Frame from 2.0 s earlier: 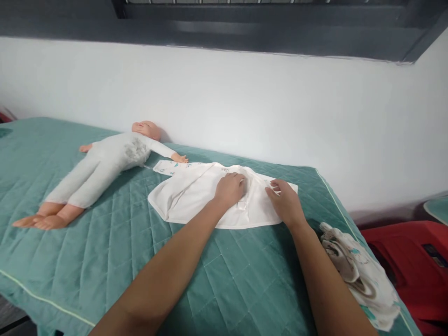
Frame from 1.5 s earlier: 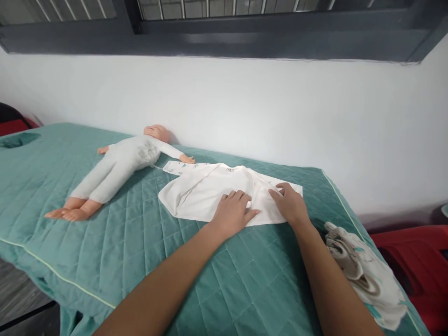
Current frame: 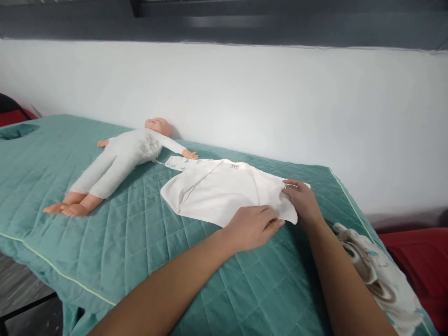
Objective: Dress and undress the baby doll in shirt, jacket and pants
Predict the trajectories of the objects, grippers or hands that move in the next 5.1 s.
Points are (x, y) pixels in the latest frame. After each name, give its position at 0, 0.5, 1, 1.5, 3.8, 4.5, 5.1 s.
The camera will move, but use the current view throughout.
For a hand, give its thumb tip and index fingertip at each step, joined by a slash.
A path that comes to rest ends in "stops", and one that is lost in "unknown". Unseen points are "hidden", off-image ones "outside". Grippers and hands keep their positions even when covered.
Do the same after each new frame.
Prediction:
baby doll with white cloth body: (129, 147) (129, 147) (129, 147) (129, 147) (184, 153) (236, 180) (232, 185)
white printed open-front baby shirt: (228, 191) (231, 191) (229, 197) (225, 194) (217, 201) (217, 201) (189, 197)
left hand: (282, 221)/(273, 225) (245, 205)/(238, 211) (219, 212)/(216, 219) (225, 175)/(222, 166) (161, 158)/(178, 154) unknown
right hand: (283, 189)/(283, 183) (258, 192)/(253, 192) (227, 215)/(233, 226) (228, 209)/(231, 194) (205, 121)/(217, 127) (242, 144)/(253, 141) (204, 164)/(207, 162)

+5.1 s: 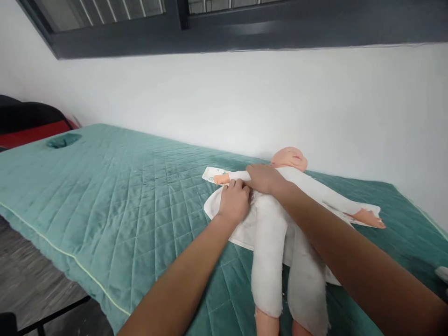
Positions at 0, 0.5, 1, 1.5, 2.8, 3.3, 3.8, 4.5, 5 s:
baby doll with white cloth body: (288, 207) (289, 213) (297, 216) (294, 213) (297, 205) (289, 201) (294, 203) (294, 205) (293, 209)
white printed open-front baby shirt: (244, 222) (243, 214) (246, 212) (250, 213) (245, 210) (322, 246) (253, 181) (267, 190) (261, 199)
left hand: (247, 192)/(247, 191) (234, 178)/(237, 182) (226, 175)/(229, 179) (245, 184)/(246, 189) (252, 179)/(248, 182) (273, 167)/(273, 174) (292, 188)/(289, 189) (271, 237)/(261, 229) (239, 237)/(242, 239)
right hand: (247, 179)/(248, 177) (255, 175)/(259, 173) (260, 178)/(269, 182) (257, 178)/(264, 179) (334, 197)/(332, 192) (310, 195)/(312, 182) (306, 196)/(310, 183) (310, 197)/(310, 189) (313, 200)/(308, 191)

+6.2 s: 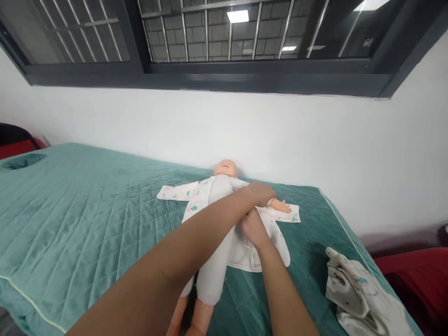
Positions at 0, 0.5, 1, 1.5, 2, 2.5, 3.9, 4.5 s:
baby doll with white cloth body: (220, 196) (218, 193) (217, 196) (212, 193) (214, 194) hidden (208, 221) (208, 221)
white printed open-front baby shirt: (242, 245) (249, 235) (261, 226) (266, 223) (244, 212) (220, 201) (212, 207) (211, 209)
left hand: (263, 201)/(268, 201) (260, 197)/(265, 195) (258, 206)/(262, 203) (253, 199)/(254, 198) (252, 202)/(252, 198) unknown
right hand: (236, 205)/(230, 198) (263, 210)/(268, 211) (300, 196)/(289, 202) (297, 188)/(280, 194) unknown

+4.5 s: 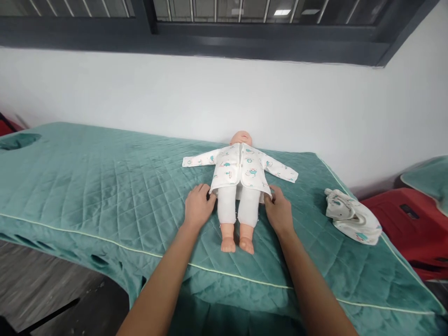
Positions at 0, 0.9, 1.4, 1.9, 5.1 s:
left hand: (212, 191)/(211, 196) (206, 192)/(209, 185) (206, 190)/(209, 188) (205, 190)/(209, 188) (201, 153)/(206, 153)
right hand: (267, 194)/(265, 186) (284, 185)/(277, 184) (288, 166)/(281, 161) unknown

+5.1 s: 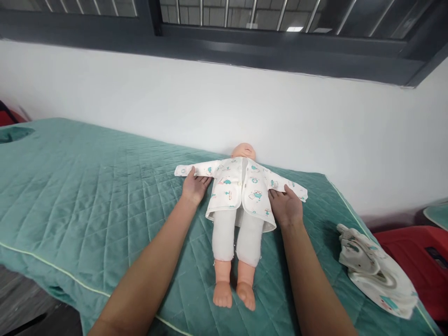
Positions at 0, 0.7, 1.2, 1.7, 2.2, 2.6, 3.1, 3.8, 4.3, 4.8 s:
white printed open-front baby shirt: (242, 187) (242, 186) (232, 173) (215, 174) (242, 187) (262, 197) (265, 199) (272, 203) (300, 237) hidden
right hand: (282, 184)/(280, 184) (300, 191)/(314, 186) (236, 217)/(239, 183) (248, 201)/(245, 193) (276, 188)/(276, 190) (284, 189)/(285, 194) (292, 191)/(293, 195) (301, 202)/(302, 203) (293, 218)/(295, 217) (334, 256)/(339, 239)

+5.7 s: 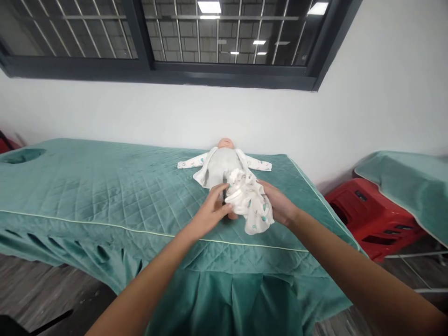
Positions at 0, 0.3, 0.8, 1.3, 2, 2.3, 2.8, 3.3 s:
white baby jacket with teal print: (249, 200) (232, 203) (227, 183) (232, 179) (241, 202) (243, 210) (240, 211) (230, 205)
left hand: (231, 203)/(229, 185) (226, 186)/(221, 178) (235, 134)/(226, 135) (229, 92)/(218, 101) (243, 141)/(238, 146) (252, 181)/(240, 196) (242, 169)/(248, 174) (228, 170)/(236, 170)
right hand: (250, 182)/(242, 181) (232, 185)/(230, 184) (239, 152)/(237, 126) (233, 138)/(238, 136) (236, 162)/(239, 174) (255, 144)/(246, 162) (249, 164)/(243, 174) (231, 192)/(226, 192)

